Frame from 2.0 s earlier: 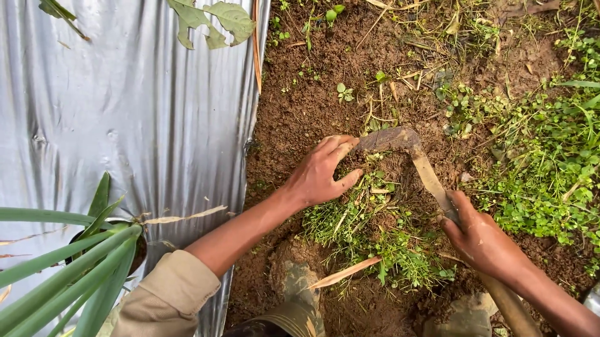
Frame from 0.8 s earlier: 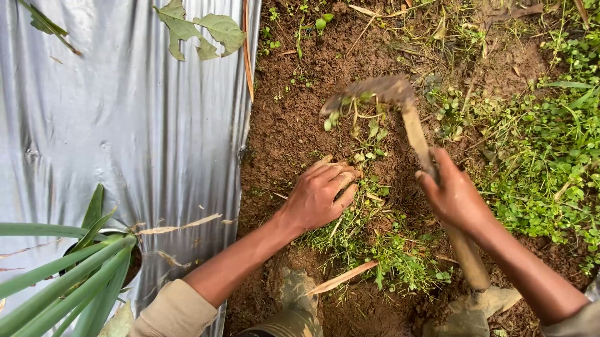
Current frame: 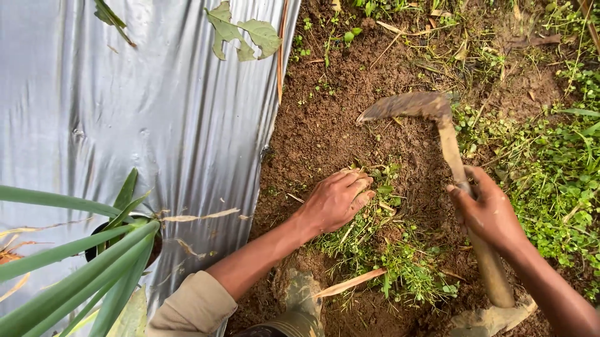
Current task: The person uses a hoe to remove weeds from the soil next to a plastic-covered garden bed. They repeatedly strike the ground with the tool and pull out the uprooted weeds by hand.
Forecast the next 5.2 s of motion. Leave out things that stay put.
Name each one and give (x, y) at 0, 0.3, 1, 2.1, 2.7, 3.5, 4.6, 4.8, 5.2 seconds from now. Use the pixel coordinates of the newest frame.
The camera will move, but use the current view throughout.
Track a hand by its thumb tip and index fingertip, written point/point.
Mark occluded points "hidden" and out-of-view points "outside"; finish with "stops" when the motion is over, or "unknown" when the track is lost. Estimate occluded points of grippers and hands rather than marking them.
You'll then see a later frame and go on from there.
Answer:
curved hand hoe with wooden handle: (457, 168) (456, 122) (434, 111) (411, 101) (407, 104) (395, 113) (413, 129) (420, 148) (439, 180)
left hand: (371, 198)/(370, 181) (362, 175)/(364, 163) (358, 177)/(362, 161) (357, 179)/(359, 165) (357, 178)/(359, 165) (357, 179)/(359, 166) (358, 177)/(359, 167) (358, 178)/(358, 169) (363, 192)/(357, 156)
right hand: (454, 189)/(453, 177) (446, 148)/(450, 133) (420, 139)/(425, 124) (395, 128)/(401, 117) (396, 132)/(399, 122) (389, 135)/(391, 125) (407, 155)/(413, 140) (420, 175)/(421, 162) (457, 210)/(450, 189)

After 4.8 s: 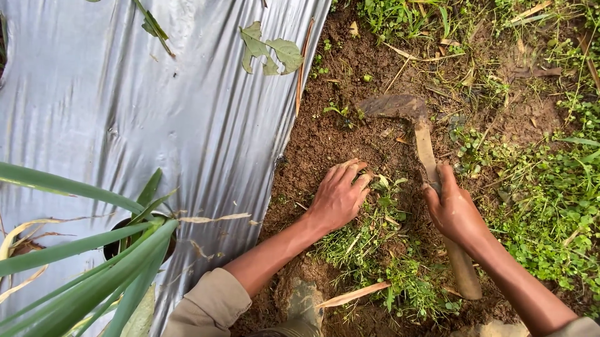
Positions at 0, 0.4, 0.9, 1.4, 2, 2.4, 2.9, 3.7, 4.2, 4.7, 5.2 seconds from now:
curved hand hoe with wooden handle: (428, 164) (445, 195) (462, 177) (440, 127) (438, 198) (475, 159) (448, 155) (449, 224) (474, 171) (465, 166) (474, 170)
left hand: (367, 189)/(367, 180) (372, 202)/(367, 168) (370, 211)/(359, 182) (368, 210)/(363, 184) (370, 209)/(365, 178) (372, 212)/(364, 181) (371, 212)/(365, 184) (374, 216)/(368, 186) (374, 220)/(369, 191) (371, 105)/(374, 80) (355, 60)/(352, 63)
right hand: (427, 189)/(429, 177) (462, 225)/(455, 205) (472, 207)/(464, 185) (436, 147)/(437, 148) (451, 223)/(446, 200) (470, 178)/(473, 169) (445, 173)/(446, 166) (454, 250)/(450, 235) (469, 191)/(469, 189) (460, 191)/(462, 174) (471, 191)/(470, 171)

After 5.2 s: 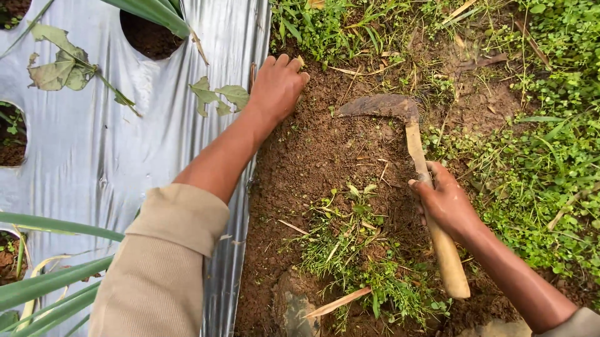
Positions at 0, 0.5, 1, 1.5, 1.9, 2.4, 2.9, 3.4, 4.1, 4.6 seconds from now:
curved hand hoe with wooden handle: (420, 164) (397, 127) (380, 118) (355, 139) (362, 141) (356, 129) (354, 148) (354, 142) (353, 133) (342, 155)
left hand: (298, 87)/(296, 90) (295, 85)/(284, 98) (281, 80)/(276, 91) (267, 80)/(273, 84) (261, 77)/(261, 84) (275, 85)/(264, 90) (270, 81)/(263, 89) (263, 84)/(255, 94) (264, 88)/(261, 90) (268, 93)/(265, 109)
right hand: (418, 185)/(420, 166) (390, 146)/(393, 130) (366, 144)/(374, 130) (350, 163)/(355, 142) (362, 165)/(362, 149) (349, 153)/(352, 143) (353, 168)/(352, 157) (350, 166)/(351, 152) (347, 155)/(349, 145) (340, 176)/(342, 164)

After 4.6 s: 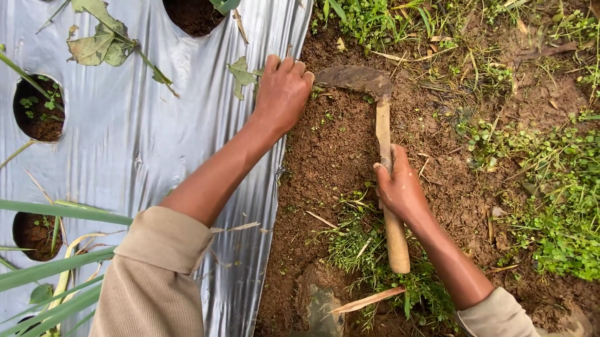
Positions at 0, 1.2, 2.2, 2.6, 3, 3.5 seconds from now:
curved hand hoe with wooden handle: (384, 145) (439, 180) (466, 183) (493, 142) (415, 139) (465, 174)
left hand: (309, 75)/(303, 93) (342, 144)/(334, 147) (367, 217)/(362, 186) (367, 214)/(360, 189) (361, 216)/(358, 194) (371, 221)/(367, 186)
right hand: (381, 167)/(382, 155) (444, 203)/(438, 204) (482, 212)/(481, 180) (492, 167)/(492, 149) (413, 161)/(425, 139) (491, 203)/(478, 171)

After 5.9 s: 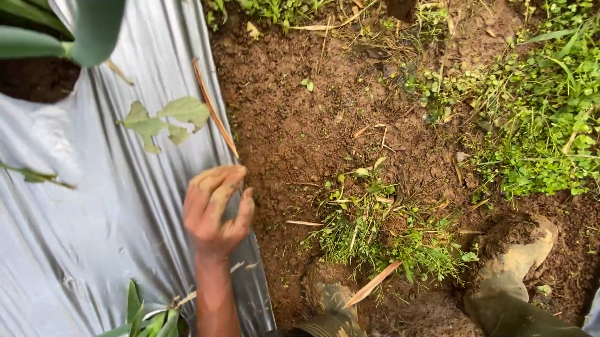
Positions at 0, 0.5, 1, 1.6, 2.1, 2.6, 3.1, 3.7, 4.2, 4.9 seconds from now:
left hand: (252, 187)/(245, 172) (245, 178)/(243, 164) (268, 203)/(270, 191) outside outside (599, 197)/outside outside (581, 192)/(594, 188) outside outside/(591, 187)

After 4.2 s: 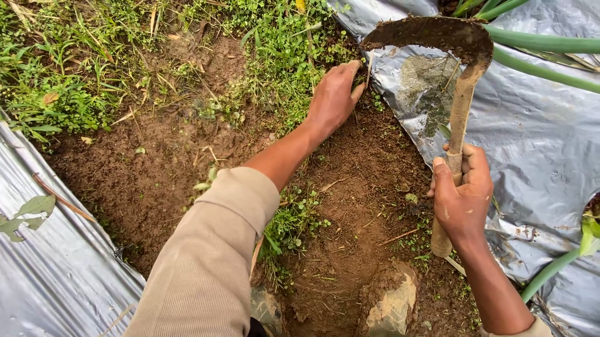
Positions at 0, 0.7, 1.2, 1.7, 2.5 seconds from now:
left hand: (364, 89)/(357, 63) (337, 81)/(335, 89) (361, 85)/(358, 67) (365, 84)/(358, 75) (328, 92)/(327, 89)

